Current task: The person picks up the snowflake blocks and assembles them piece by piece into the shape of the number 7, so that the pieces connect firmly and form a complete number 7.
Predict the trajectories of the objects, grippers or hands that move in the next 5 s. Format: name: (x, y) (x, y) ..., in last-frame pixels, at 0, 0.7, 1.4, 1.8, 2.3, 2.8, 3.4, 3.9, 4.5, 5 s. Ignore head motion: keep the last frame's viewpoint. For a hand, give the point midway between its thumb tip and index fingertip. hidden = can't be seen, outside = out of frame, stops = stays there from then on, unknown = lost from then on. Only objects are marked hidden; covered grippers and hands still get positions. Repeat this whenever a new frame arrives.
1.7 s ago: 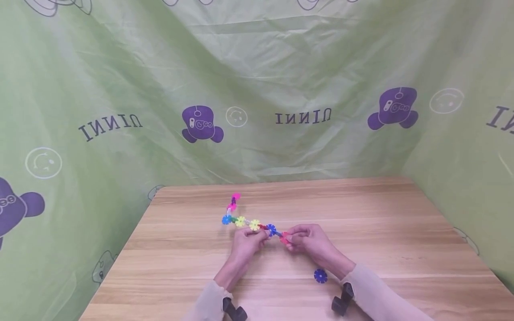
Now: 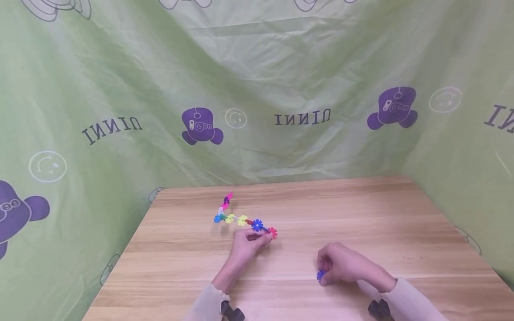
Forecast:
multicolored snowflake block chain: (243, 220) (244, 220) (248, 219) (249, 219) (248, 219) (252, 217) (265, 223) (280, 233) (288, 237) (289, 236)
dark blue snowflake block: (321, 276) (296, 246) (286, 238) (285, 237) (282, 238) (285, 248) (288, 260) (295, 281) (297, 289) (294, 287)
left hand: (271, 237) (274, 236) (277, 235) (277, 237) (276, 239) (276, 243) (283, 255) (291, 272) (294, 279) (293, 279)
right hand: (322, 281) (300, 251) (287, 243) (286, 244) (284, 244) (282, 246) (291, 230) stops

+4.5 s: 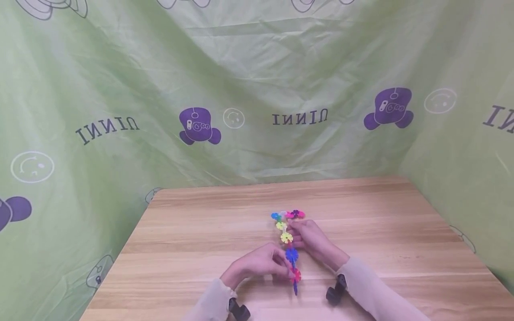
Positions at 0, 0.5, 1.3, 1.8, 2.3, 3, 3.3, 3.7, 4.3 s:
dark blue snowflake block: (296, 289) (293, 287) (293, 277) (285, 282) (277, 278) (284, 283) (291, 286) (294, 284) (298, 283)
left hand: (293, 279) (292, 279) (286, 266) (279, 253) (284, 249) (287, 251) (290, 256) stops

